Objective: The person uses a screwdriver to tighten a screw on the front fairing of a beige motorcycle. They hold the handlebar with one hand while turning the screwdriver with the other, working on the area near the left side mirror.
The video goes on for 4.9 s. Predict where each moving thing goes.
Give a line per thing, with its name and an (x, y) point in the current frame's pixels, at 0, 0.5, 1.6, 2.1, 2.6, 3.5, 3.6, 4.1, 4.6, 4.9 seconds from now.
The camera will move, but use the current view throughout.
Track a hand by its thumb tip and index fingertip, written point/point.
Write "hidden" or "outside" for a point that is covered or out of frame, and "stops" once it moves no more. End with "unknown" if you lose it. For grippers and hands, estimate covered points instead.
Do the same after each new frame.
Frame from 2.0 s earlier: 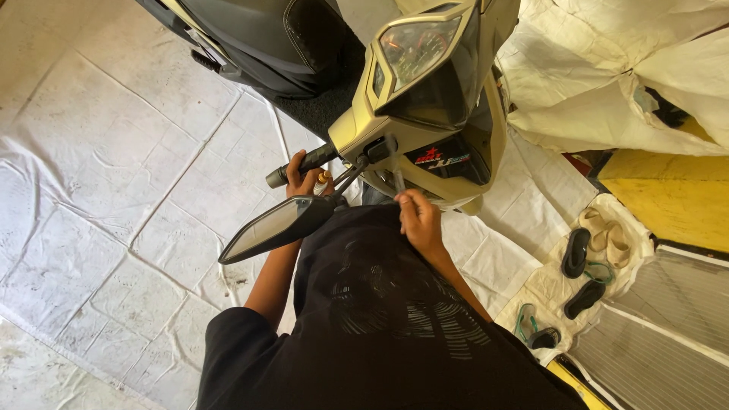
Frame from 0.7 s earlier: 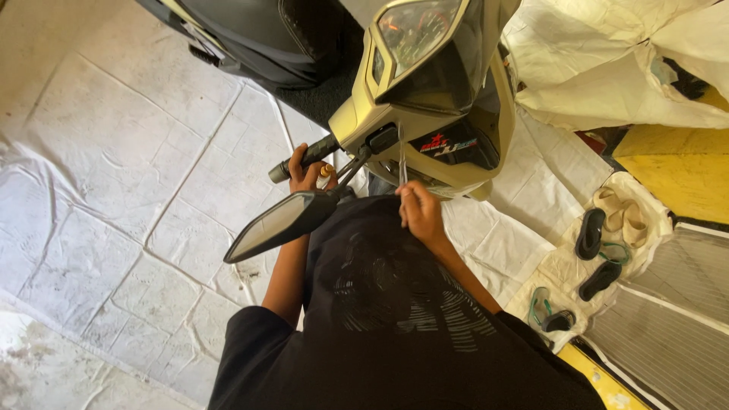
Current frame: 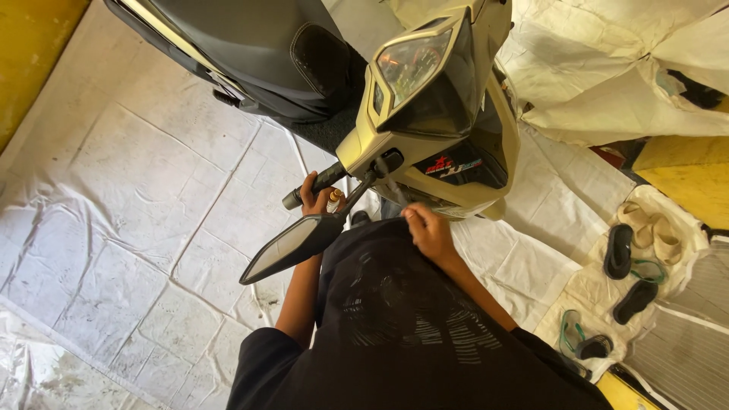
clear plastic toothbrush: (396, 191) (389, 194) (406, 185) (390, 188) (386, 188) (417, 167) (405, 172) (421, 155) (411, 159) (417, 156)
small bottle with gold cap: (334, 199) (334, 199) (329, 196) (323, 195) (325, 190) (342, 186) stops
right hand: (409, 212)/(402, 215) (401, 213)/(395, 216) (413, 204)/(405, 206) (398, 209)/(389, 211) (395, 206)/(391, 210) (426, 183)/(420, 186) (421, 186)/(417, 189) (432, 171)/(425, 175) stops

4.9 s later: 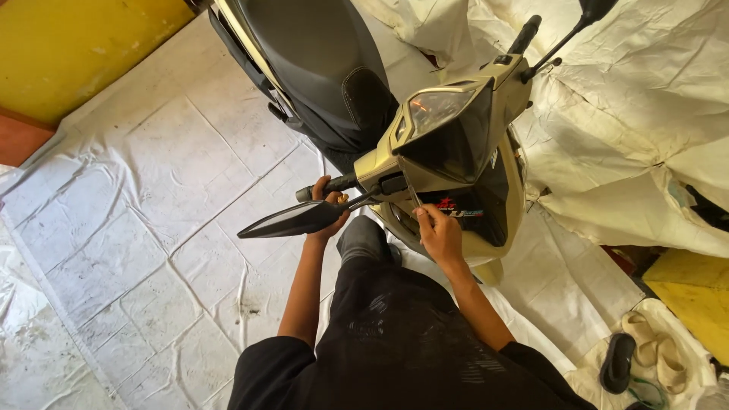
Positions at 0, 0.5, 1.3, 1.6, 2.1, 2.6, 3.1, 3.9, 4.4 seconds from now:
clear plastic toothbrush: (413, 197) (409, 194) (404, 194) (404, 192) (398, 198) (406, 194) (408, 193) (403, 193) (398, 203)

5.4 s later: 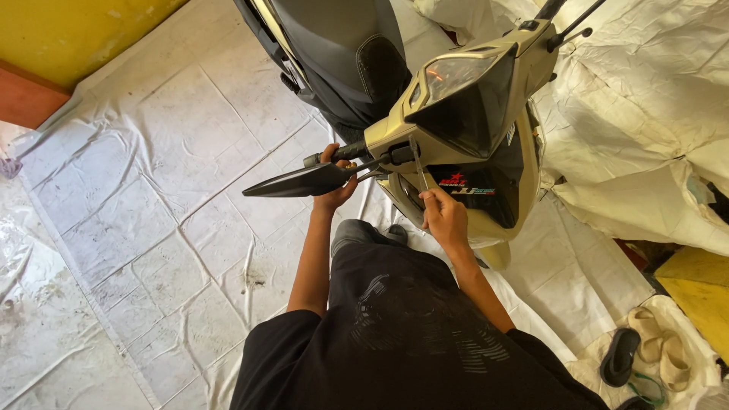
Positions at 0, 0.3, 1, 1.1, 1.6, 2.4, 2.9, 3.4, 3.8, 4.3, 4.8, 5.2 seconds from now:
clear plastic toothbrush: (423, 178) (407, 181) (401, 181) (413, 174) (414, 176) (399, 181) (397, 185) (415, 180) (416, 182) (404, 186) (404, 192) (403, 197)
right hand: (425, 196)/(418, 201) (413, 201)/(406, 204) (407, 201)/(399, 203) (417, 196)/(409, 199) (416, 194)/(409, 198) (404, 200)/(396, 204) (403, 203)/(395, 207) (416, 200)/(409, 204) (417, 203)/(408, 207) (405, 206)/(398, 212) (404, 213)/(397, 219) (401, 217)/(395, 221)

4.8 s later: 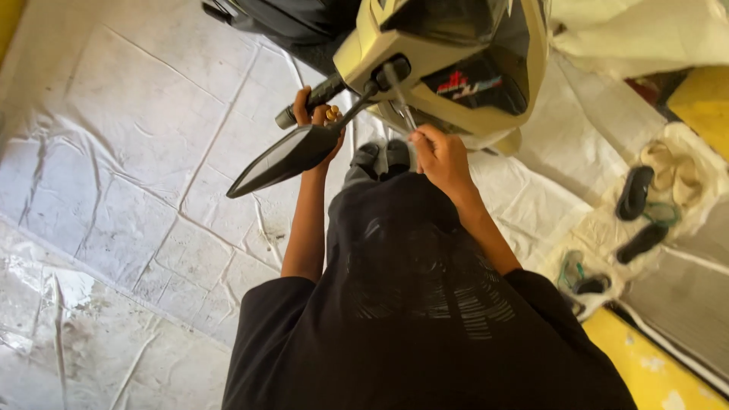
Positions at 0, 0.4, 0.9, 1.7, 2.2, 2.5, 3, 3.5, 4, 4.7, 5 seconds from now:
clear plastic toothbrush: (404, 112) (407, 118) (390, 116) (407, 115) (409, 128) (416, 122) (424, 120) (433, 132) (414, 131) (434, 136) (427, 137)
small bottle with gold cap: (330, 116) (340, 118) (335, 117) (336, 119) (340, 130) (343, 131) (345, 127) (328, 128) (331, 119) (339, 129) (340, 128)
left hand: (338, 107)/(332, 111) (347, 117)/(341, 109) (343, 114)/(337, 110) (344, 117)/(339, 111) (349, 125)/(344, 118) (354, 125)/(347, 118) (355, 125)/(349, 113) (342, 127)/(334, 119) (341, 118)/(336, 117) (350, 128)/(344, 120) (350, 127)/(344, 118)
right hand: (415, 135)/(409, 144) (414, 141)/(408, 148) (393, 142)/(388, 145) (409, 137)/(401, 139) (414, 148)/(407, 149) (422, 142)/(415, 143) (430, 137)/(423, 140) (439, 152)/(433, 155) (426, 156)/(422, 159) (439, 167)/(430, 165) (430, 165)/(422, 164)

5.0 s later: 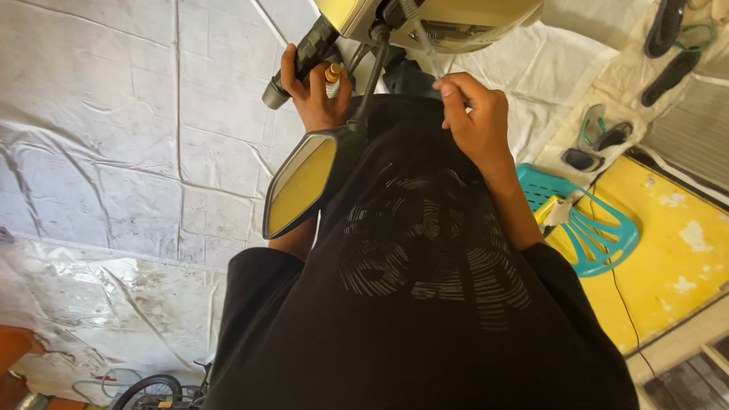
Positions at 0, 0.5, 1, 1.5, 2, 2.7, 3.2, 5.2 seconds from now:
clear plastic toothbrush: (429, 54) (416, 66) (417, 66) (405, 74) (405, 77) (418, 65) (435, 64) (431, 43)
small bottle with gold cap: (333, 79) (329, 92) (329, 95) (327, 98) (322, 102) (338, 114) (355, 126) hidden
left hand: (343, 70)/(330, 65) (335, 80)/(323, 74) (336, 84)/(323, 79) (337, 87)/(324, 81) (332, 90)/(319, 86) (344, 102)/(332, 99) (361, 117)/(348, 112) unknown
right hand: (446, 88)/(436, 89) (425, 93)/(414, 91) (425, 94)/(417, 94) (420, 97)/(414, 97) (422, 94)/(415, 96) (432, 84)/(427, 89) (443, 79)/(440, 85) (457, 55)/(456, 71)

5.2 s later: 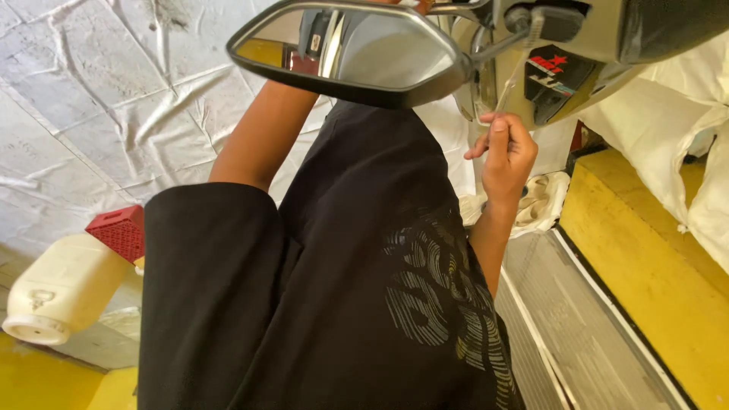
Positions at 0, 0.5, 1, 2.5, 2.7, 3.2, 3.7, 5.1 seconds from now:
clear plastic toothbrush: (511, 82) (514, 61) (489, 85) (538, 95) (520, 78) (525, 63) (514, 98) (524, 71)
right hand: (506, 116)/(485, 116) (498, 99)/(481, 98) (483, 116)/(470, 111) (513, 125)/(502, 113) (506, 124)/(496, 115) (508, 113)/(499, 100) (496, 133)/(492, 119) (486, 110)/(476, 107)

